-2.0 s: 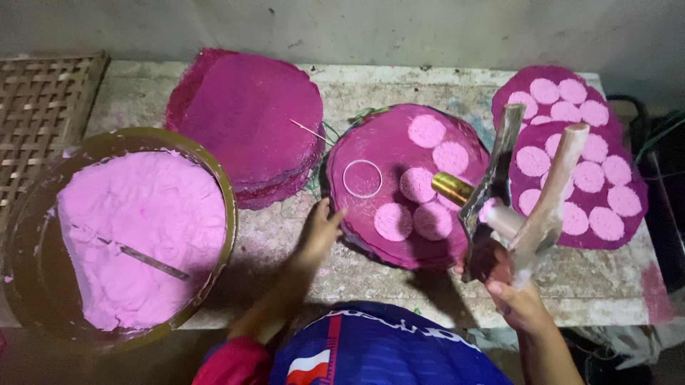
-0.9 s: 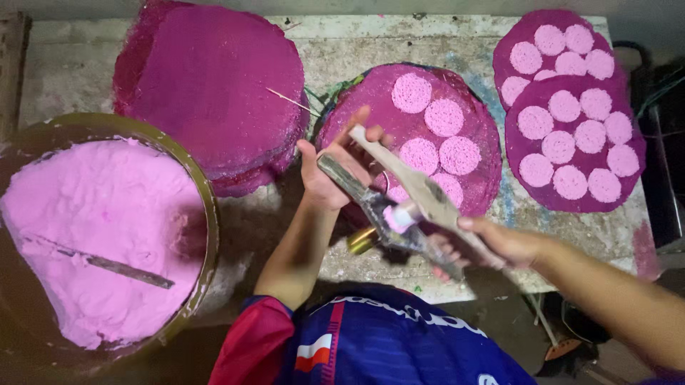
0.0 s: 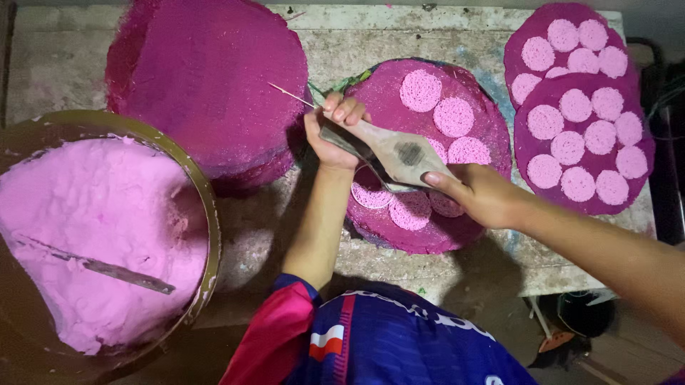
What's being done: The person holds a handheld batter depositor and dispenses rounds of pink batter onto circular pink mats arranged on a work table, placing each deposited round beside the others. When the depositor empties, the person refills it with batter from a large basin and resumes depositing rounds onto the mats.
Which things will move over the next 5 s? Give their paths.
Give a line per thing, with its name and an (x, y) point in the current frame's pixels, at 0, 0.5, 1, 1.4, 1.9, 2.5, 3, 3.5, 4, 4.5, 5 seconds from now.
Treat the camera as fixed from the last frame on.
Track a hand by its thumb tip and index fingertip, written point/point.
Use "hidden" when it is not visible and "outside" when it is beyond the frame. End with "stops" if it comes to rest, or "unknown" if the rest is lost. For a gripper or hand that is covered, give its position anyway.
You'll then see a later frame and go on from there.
wooden batter press with brass nozzle: (398, 158) (386, 166) (387, 152) (436, 141) (504, 165) (456, 153) (364, 112) (374, 111) (366, 122) (371, 99) (387, 90)
thin white ring mold: (371, 189) (371, 189) (371, 189) (376, 187) (376, 185) (360, 145) stops
left hand: (317, 108)/(328, 112) (305, 116)/(320, 119) (305, 103)/(319, 105) (364, 195)/(362, 142) (371, 209)/(368, 149) (363, 144)/(352, 104) (253, 62)/(288, 75) (279, 65)/(305, 81) (271, 72)/(298, 87) (277, 44)/(303, 57) (322, 109)/(330, 103)
right hand: (428, 173)/(449, 200) (416, 180)/(431, 211) (413, 171)/(425, 184) (488, 200)/(444, 193) (540, 224)/(483, 192) (495, 195)/(451, 204) (402, 118)/(415, 147) (406, 116)/(417, 128) (394, 130)/(406, 154) (402, 111)/(411, 123) (422, 114)/(424, 134)

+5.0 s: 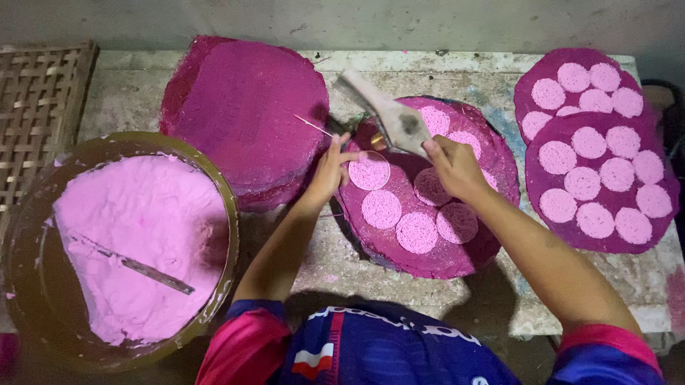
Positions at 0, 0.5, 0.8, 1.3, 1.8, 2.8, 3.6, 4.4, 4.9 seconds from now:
wooden batter press with brass nozzle: (398, 123) (441, 145) (459, 162) (536, 199) (546, 216) (358, 344) outside (17, 305) (16, 308)
thin white ring mold: (369, 171) (368, 170) (370, 171) (405, 153) stops
long flat spatula: (137, 266) (137, 266) (137, 266) (137, 266) (137, 266) (137, 266) (137, 266) (133, 247) (175, 293)
left hand: (340, 138)/(348, 133) (361, 194)/(351, 142) (368, 195)/(360, 135) (398, 178)/(403, 115) (385, 184)/(402, 165) (392, 373)/(423, 326) outside (53, 302)/(30, 297) (38, 303)/(12, 298)
right hand: (430, 144)/(433, 163) (468, 175)/(447, 191) (484, 196)/(457, 211) (553, 244)/(507, 250) (561, 263)/(514, 264) (416, 382)/(444, 333) (194, 384)/(175, 351) (158, 243)/(148, 234) (200, 290)/(176, 289)

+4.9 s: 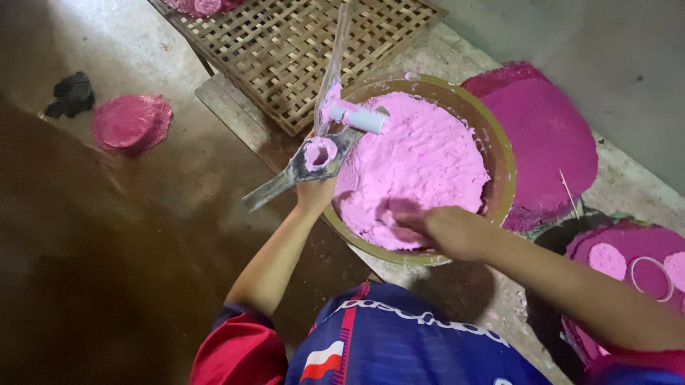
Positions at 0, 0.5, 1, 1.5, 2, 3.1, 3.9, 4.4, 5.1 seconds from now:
wooden batter press with brass nozzle: (324, 144) (383, 175) (366, 158) (366, 135) (378, 161) (377, 169) (384, 165) (363, 138) (323, 100)
long flat spatula: (400, 221) (459, 199) (438, 181) (431, 174) (459, 183) (427, 180) (427, 175) (403, 174) (400, 173)
left hand: (336, 153)/(328, 136) (398, 199)/(391, 157) (384, 177)/(384, 166) (388, 147)/(379, 122) (390, 167)/(375, 124) (383, 173)/(394, 151) (397, 181)/(402, 148) (379, 140)/(368, 109) (341, 116)/(326, 89)
right hand: (425, 236)/(401, 219) (485, 206)/(469, 198) (495, 208)/(488, 197) (456, 208)/(446, 183) (479, 197)/(463, 186) (475, 207)/(472, 193) (439, 195)/(437, 179) (427, 201)/(420, 165) (418, 204)/(408, 180)

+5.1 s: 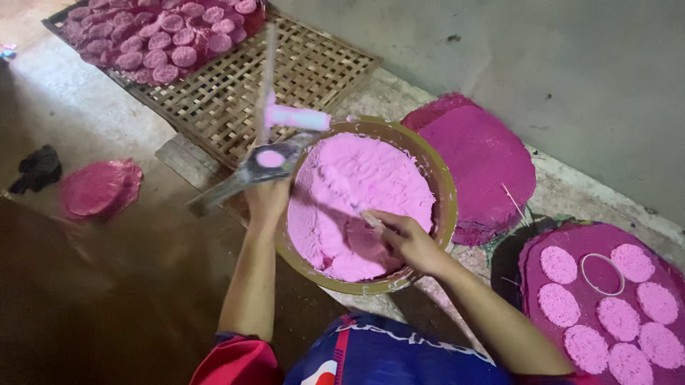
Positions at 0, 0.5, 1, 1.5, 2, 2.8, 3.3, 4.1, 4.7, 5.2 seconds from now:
wooden batter press with brass nozzle: (270, 148) (440, 262) (512, 355) outside outside (635, 336) (589, 289) (582, 285) (601, 285) outside
thin white ring mold: (603, 274) (603, 274) (603, 274) (603, 274) (603, 274) (603, 274) (603, 274) (603, 274) (603, 274) (592, 297)
round magenta mesh mat with batter rounds: (610, 310) (610, 310) (610, 310) (603, 311) (595, 305) stops
left hand: (289, 160)/(272, 138) (420, 290)/(428, 261) (498, 379)/(522, 349) (590, 231)/(572, 212) (493, 264)/(487, 256) (591, 242)/(606, 235) (534, 202)/(542, 209) (537, 202)/(548, 211) (560, 201)/(571, 208) (535, 326)/(565, 270)
right hand: (374, 232)/(363, 210) (542, 247)/(543, 178) outside/(579, 344) outside outside outside (634, 318)/(616, 360) (626, 313)/(602, 348) (631, 313)/(616, 344) outside

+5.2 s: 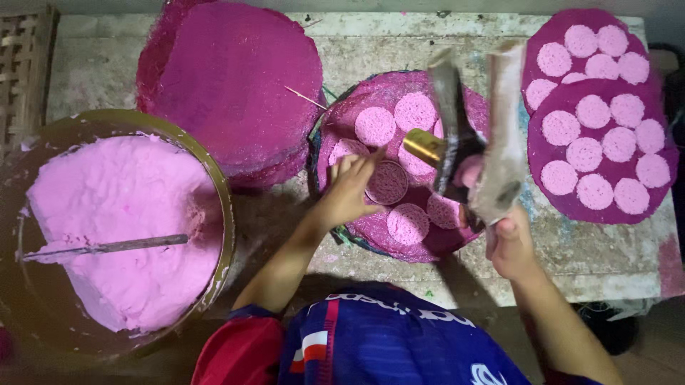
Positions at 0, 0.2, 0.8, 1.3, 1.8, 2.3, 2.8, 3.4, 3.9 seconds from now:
wooden batter press with brass nozzle: (476, 166) (500, 177) (567, 218) (289, 131) (236, 133) stops
thin white ring mold: (386, 182) (388, 184) (301, 260) (296, 285) (312, 279) hidden hidden hidden (326, 272)
round magenta mesh mat with batter rounds: (409, 166) (409, 166) (409, 166) (409, 166) (409, 166) (413, 166) (422, 175) (604, 203) (657, 236)
left hand: (383, 214)/(380, 147) (386, 210)/(384, 144) (309, 275)/(286, 221) (321, 273)/(299, 238) (324, 256)/(319, 228) (335, 174)/(315, 155) (333, 176)/(337, 158) (490, 147)/(510, 131) (565, 174)/(591, 156)
right hand: (513, 225)/(471, 186) (528, 240)/(481, 206) (544, 270)/(548, 240) (303, 185)/(323, 146) (369, 122)/(373, 101) (479, 131)/(491, 126) (483, 129)/(489, 120) outside outside

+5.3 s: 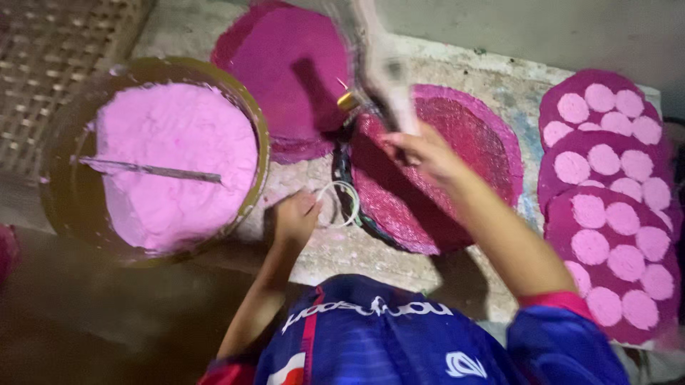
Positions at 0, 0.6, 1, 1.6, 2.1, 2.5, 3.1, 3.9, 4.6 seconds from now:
wooden batter press with brass nozzle: (380, 77) (421, 193) (394, 168) (398, 161) (403, 163) (400, 155) (477, 149) (446, 197) (478, 349)
thin white ring mold: (337, 204) (369, 196) (391, 190) (391, 190) (391, 190) (391, 190) (392, 190) (398, 141) (398, 141)
left hand: (322, 200)/(314, 198) (328, 128)/(378, 115) (304, 126)/(329, 137) (314, 112)/(337, 127) (324, 119)/(344, 132) (321, 110)/(342, 124) (399, 213)/(373, 165) (421, 209)/(424, 172) (410, 316)/(420, 308)
right hand: (387, 138)/(383, 136) (467, 195)/(454, 227) (422, 176)/(437, 199) (420, 172)/(434, 177) (427, 170)/(446, 185) (422, 165)/(431, 171) (509, 184)/(475, 183) (483, 246)/(492, 227) (547, 376)/(553, 351)

